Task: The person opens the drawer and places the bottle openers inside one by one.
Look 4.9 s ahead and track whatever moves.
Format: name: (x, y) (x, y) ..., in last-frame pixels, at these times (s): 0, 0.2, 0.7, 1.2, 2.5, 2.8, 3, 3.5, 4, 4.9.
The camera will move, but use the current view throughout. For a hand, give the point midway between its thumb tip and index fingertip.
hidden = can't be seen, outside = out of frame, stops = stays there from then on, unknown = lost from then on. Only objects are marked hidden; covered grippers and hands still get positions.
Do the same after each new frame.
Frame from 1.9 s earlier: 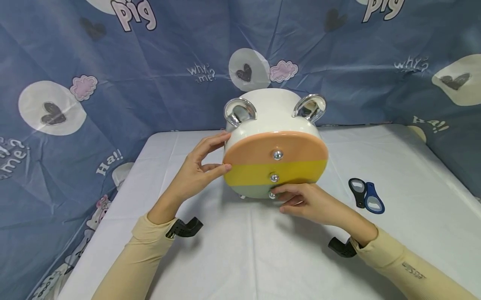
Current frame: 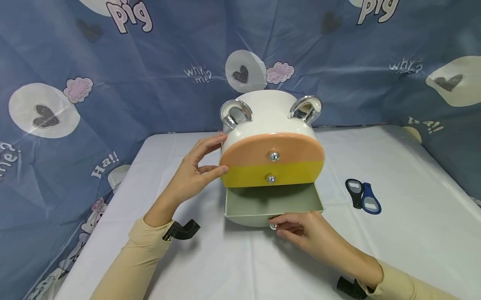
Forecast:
pale green drawer with silver knob: (273, 206) (274, 209) (275, 213) stops
right hand: (268, 229) (269, 238) (271, 248) (272, 252) (337, 188) (351, 175) (355, 172) (366, 178) (367, 186) (366, 197)

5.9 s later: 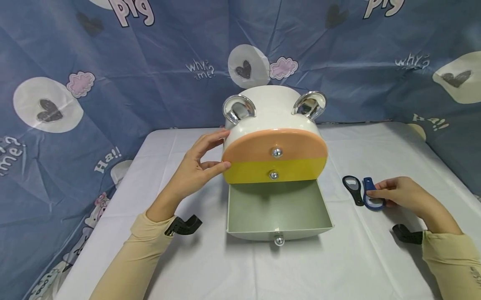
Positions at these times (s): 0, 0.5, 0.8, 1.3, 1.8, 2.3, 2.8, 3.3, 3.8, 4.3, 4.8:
blue bottle opener: (372, 195) (374, 196) (376, 194) (370, 187) (347, 196) (313, 198) (284, 206) (265, 213) (257, 215) stops
right hand: (366, 193) (370, 192) (372, 188) (367, 182) (344, 189) (312, 194) (282, 202) (262, 210) (255, 217) stops

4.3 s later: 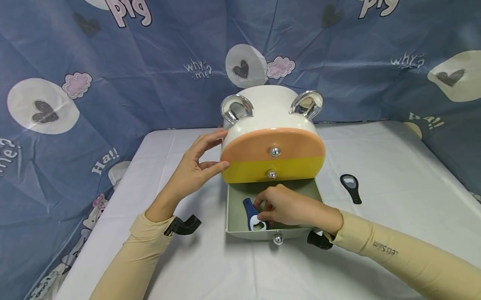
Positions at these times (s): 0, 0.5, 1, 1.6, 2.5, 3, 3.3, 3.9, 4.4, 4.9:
blue bottle opener: (253, 216) (255, 216) (265, 219) stops
right hand: (251, 215) (254, 216) (260, 213) (276, 205) (307, 187) (327, 173) (338, 165) (350, 163) (349, 178) (347, 182)

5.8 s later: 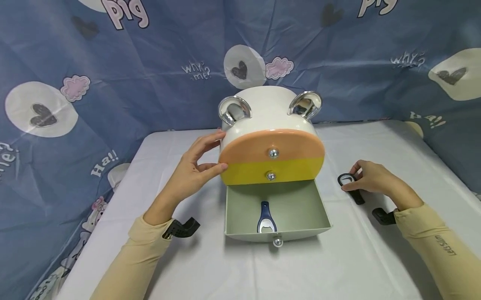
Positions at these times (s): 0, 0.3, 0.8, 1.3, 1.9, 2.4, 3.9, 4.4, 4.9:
black bottle opener: (350, 187) (351, 185) (350, 184) (352, 175) (353, 171) (347, 173) (323, 194) (320, 201) (320, 204)
right hand: (344, 182) (343, 180) (345, 176) (347, 165) (347, 160) (342, 162) (313, 184) (308, 189) (308, 192)

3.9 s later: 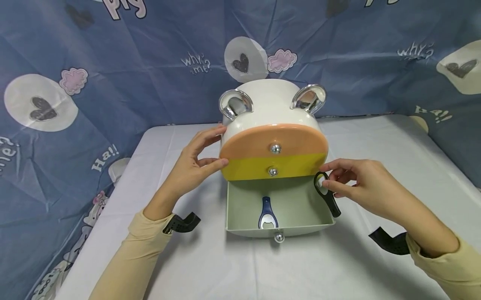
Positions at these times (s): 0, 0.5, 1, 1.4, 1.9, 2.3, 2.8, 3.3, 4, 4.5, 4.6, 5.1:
black bottle opener: (326, 192) (323, 198) (323, 201) (320, 201) (320, 202) (274, 210) stops
right hand: (315, 181) (310, 186) (310, 189) (309, 189) (309, 190) (309, 190) (306, 192) (294, 211) (278, 240) stops

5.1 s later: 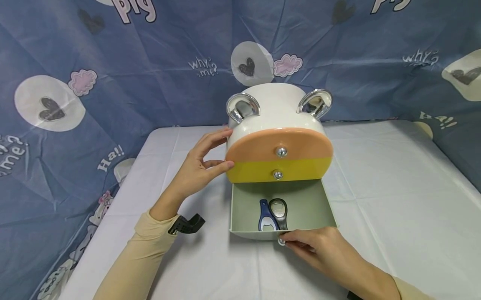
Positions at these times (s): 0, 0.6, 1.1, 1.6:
pale green drawer with silver knob: (282, 210) (281, 201) (277, 195) hidden
right hand: (280, 245) (279, 223) (274, 207) unknown

